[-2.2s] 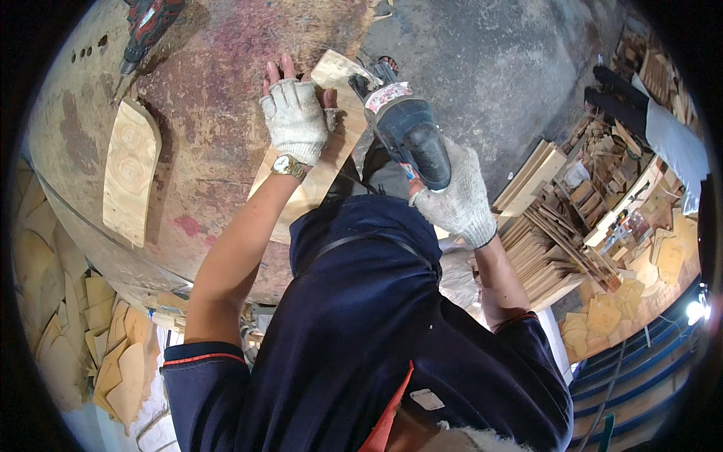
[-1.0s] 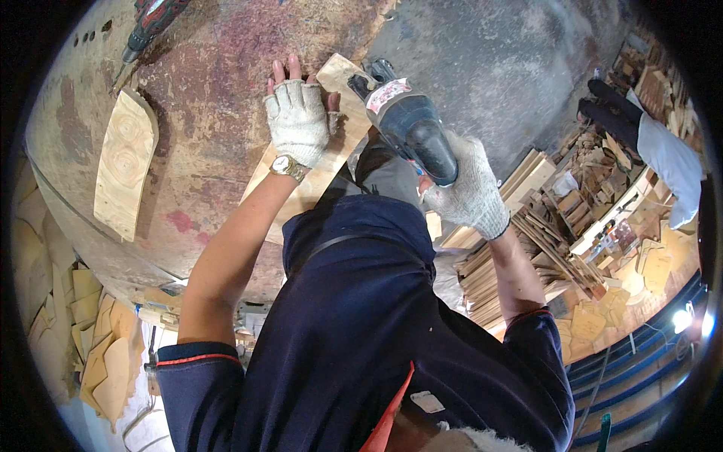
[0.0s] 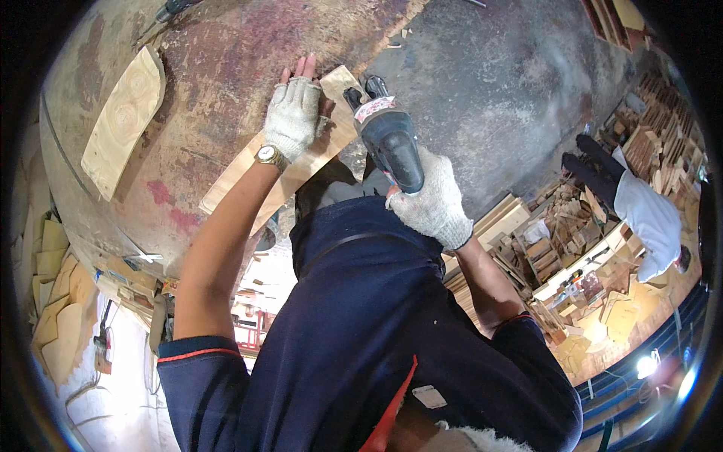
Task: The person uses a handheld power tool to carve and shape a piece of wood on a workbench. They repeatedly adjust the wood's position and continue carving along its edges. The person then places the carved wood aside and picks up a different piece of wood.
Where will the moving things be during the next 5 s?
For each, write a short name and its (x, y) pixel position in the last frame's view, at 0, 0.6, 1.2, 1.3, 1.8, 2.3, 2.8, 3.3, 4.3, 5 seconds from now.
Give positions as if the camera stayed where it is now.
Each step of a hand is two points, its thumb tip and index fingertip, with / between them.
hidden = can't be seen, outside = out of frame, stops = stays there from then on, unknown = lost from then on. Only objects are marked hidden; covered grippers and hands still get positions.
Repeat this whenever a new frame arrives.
dark electric jigsaw: (386, 136) (387, 131) (385, 116) (394, 118) (469, 180) (464, 181) (449, 190) (432, 203) (365, 170) (367, 167)
curved plywood board: (296, 158) (292, 156) (282, 148) (283, 149) (258, 140) (235, 139) (238, 142) (285, 139) (299, 142) (301, 141)
left hand: (327, 100)/(317, 74) (332, 99)/(317, 81) (328, 92)/(315, 74) (330, 91)/(311, 65) (305, 129)/(268, 81) (159, 162)/(161, 163) (275, 156)/(258, 101) (319, 131)/(269, 99) (308, 92)/(267, 71) (311, 95)/(269, 73)
right hand: (390, 188)/(396, 163) (394, 183)/(406, 154) (402, 162)/(403, 141) (411, 162)/(413, 139) (473, 198)/(476, 186) (465, 201)/(468, 194) (451, 217)/(462, 200) (431, 233)/(443, 212) (355, 204)/(370, 189) (352, 206)/(363, 191)

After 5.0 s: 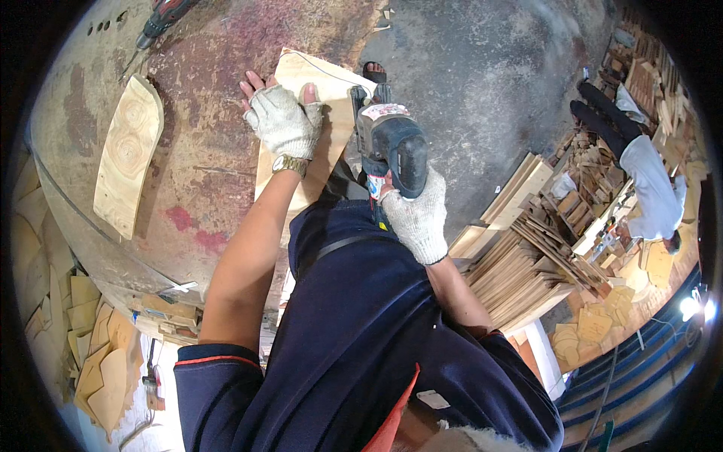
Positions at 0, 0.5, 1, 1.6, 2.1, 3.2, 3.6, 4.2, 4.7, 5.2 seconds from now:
dark electric jigsaw: (390, 142) (392, 141) (393, 139) (397, 132) (397, 129) (402, 118) (403, 111) (402, 105) (392, 105) (401, 152)
curved plywood board: (315, 133) (315, 134) (314, 134) (315, 132) (313, 131) (301, 142) (302, 147) (301, 146) (300, 138) (281, 127)
left hand: (314, 85)/(266, 74) (313, 85)/(268, 73) (312, 86)/(269, 73) (311, 85)/(270, 73) (313, 84)/(273, 72) (314, 82)/(276, 69) (311, 81)/(276, 67) (310, 80)/(273, 64) (309, 79)/(275, 62) (337, 80)/(326, 49)
right hand: (383, 184)/(391, 167) (385, 181)/(394, 166) (390, 180)/(402, 163) (399, 180)/(413, 156) (408, 176)/(411, 147) (432, 161)/(427, 135) (439, 153)/(431, 124) (435, 148)/(428, 114) (421, 141)/(417, 116) (414, 189)/(417, 167)

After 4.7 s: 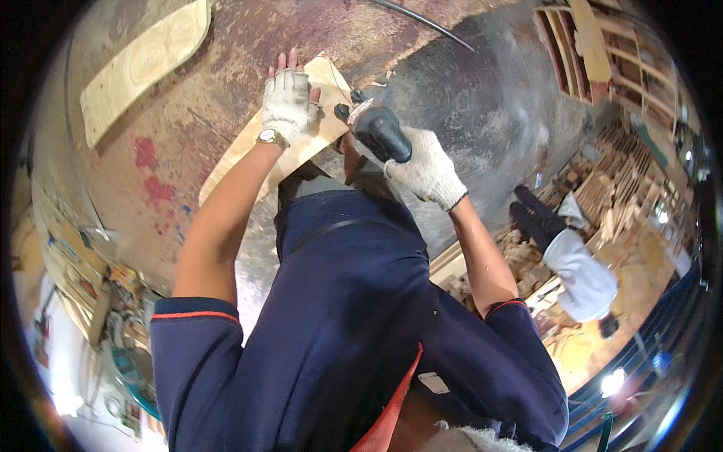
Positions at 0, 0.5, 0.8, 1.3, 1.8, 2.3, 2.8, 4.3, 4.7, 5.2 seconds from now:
dark electric jigsaw: (375, 128) (364, 172) (360, 176) (361, 176) (364, 176) (363, 173) (364, 170) (362, 161) stops
curved plywood board: (282, 133) (272, 117) (278, 120) (279, 126) stops
left hand: (316, 89)/(299, 62) (334, 101)/(340, 73) (330, 98)/(340, 76) (330, 101)/(337, 81) (329, 102)/(340, 80) (330, 103)/(341, 81) (329, 103)/(340, 81) (328, 105)/(340, 81) stops
right hand: (387, 161)/(389, 145) (363, 206)/(371, 190) (351, 208)/(364, 192) (355, 215)/(363, 196) (357, 215)/(366, 195) (358, 212)/(368, 190) (354, 212)/(369, 185) (350, 199)/(363, 179) (345, 200)/(370, 178) (339, 197)/(370, 173)

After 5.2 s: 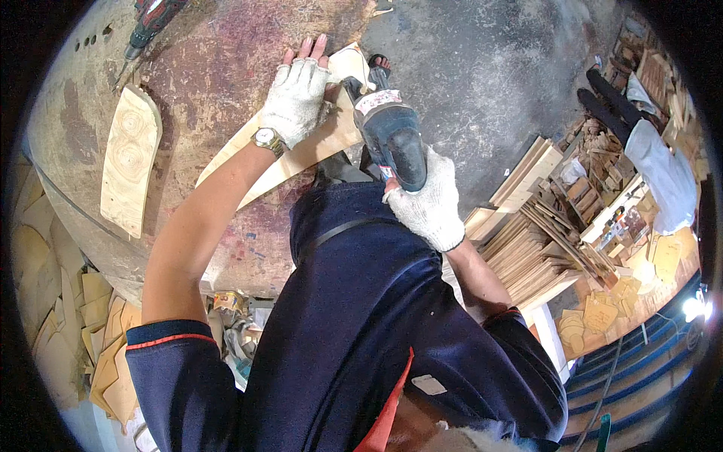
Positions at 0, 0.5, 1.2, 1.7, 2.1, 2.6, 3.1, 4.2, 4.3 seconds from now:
dark electric jigsaw: (389, 132) (387, 129) (384, 124) (383, 116) (386, 120) (395, 135) (398, 133) (399, 121) (399, 121)
curved plywood board: (291, 136) (292, 134) (293, 135) (294, 135) (293, 144) (304, 150) (305, 152) stops
left hand: (328, 85)/(324, 49) (326, 88)/(323, 49) (325, 98)/(322, 50) (322, 95)/(322, 50) (327, 97)/(325, 57) (343, 105)/(332, 73) (342, 107)/(329, 80) stops
right hand: (385, 185)/(410, 144) (382, 183)/(411, 141) (380, 180)/(405, 138) (381, 168)/(406, 127) (384, 167)/(395, 139) (397, 175)/(407, 155) (397, 182)/(418, 149) (405, 174)/(419, 139) (405, 173)/(418, 138)

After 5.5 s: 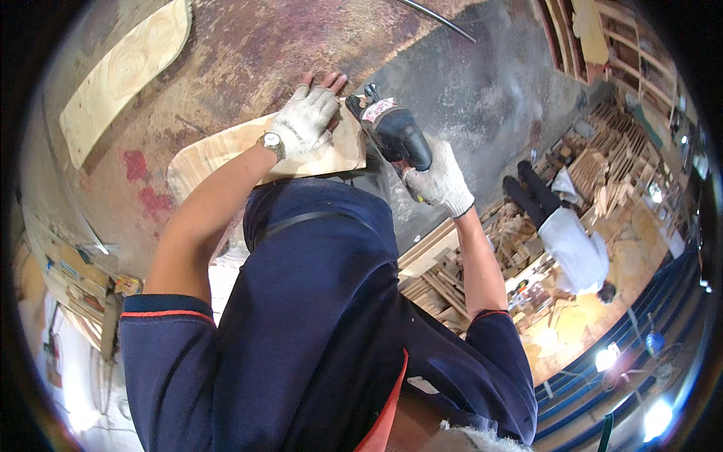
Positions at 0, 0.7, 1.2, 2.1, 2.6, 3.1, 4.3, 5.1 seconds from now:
dark electric jigsaw: (391, 131) (396, 120) (401, 108) (394, 109) (465, 160) (452, 156) (193, 217) (156, 214)
curved plywood board: (269, 149) (267, 147) (267, 144) (263, 137) (264, 120) (134, 61) (127, 58) (127, 58)
left hand: (333, 119)/(333, 101) (332, 117)/(330, 104) (332, 114)/(333, 97) (320, 97)/(318, 74) (302, 136)/(313, 126) (174, 88)/(203, 66) (205, 223)/(205, 214) (271, 68)/(221, 89)
right hand: (405, 167)/(406, 152) (418, 157)/(416, 140) (432, 142)/(424, 116) (429, 137)/(420, 110) (472, 165)/(467, 169) (459, 164)/(453, 162) (333, 211)/(331, 168) (479, 149)/(480, 126)

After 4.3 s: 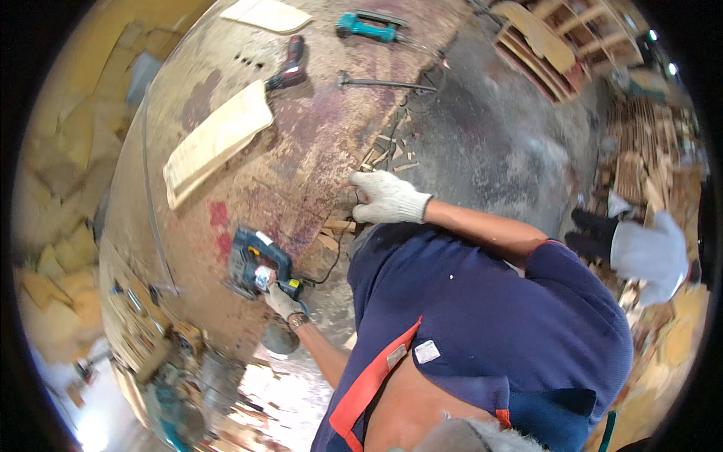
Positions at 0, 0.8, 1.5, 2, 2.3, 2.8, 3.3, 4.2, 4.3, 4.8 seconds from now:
dark electric jigsaw: (259, 263) (228, 244) stops
thin curved wood strip: hidden hidden hidden hidden hidden hidden hidden (523, 32) (527, 33) (549, 36)
left hand: (269, 275)/(271, 272) (311, 143)/(281, 160) (461, 52)/(438, 36) (447, 9)/(437, 1) (443, 6)/(436, 4) (455, 4)/(443, 7) (454, 5)/(444, 6) (514, 19)/(526, 26) (523, 18)/(535, 26) (530, 39)/(536, 41)
right hand: (358, 214)/(355, 190) (479, 162)/(475, 149) (526, 117)/(528, 113) (525, 52)/(521, 47) (494, 47)/(492, 47) (438, 64)/(435, 61) (462, 74)/(469, 81) (528, 36)/(529, 49) (526, 33)/(525, 39) outside

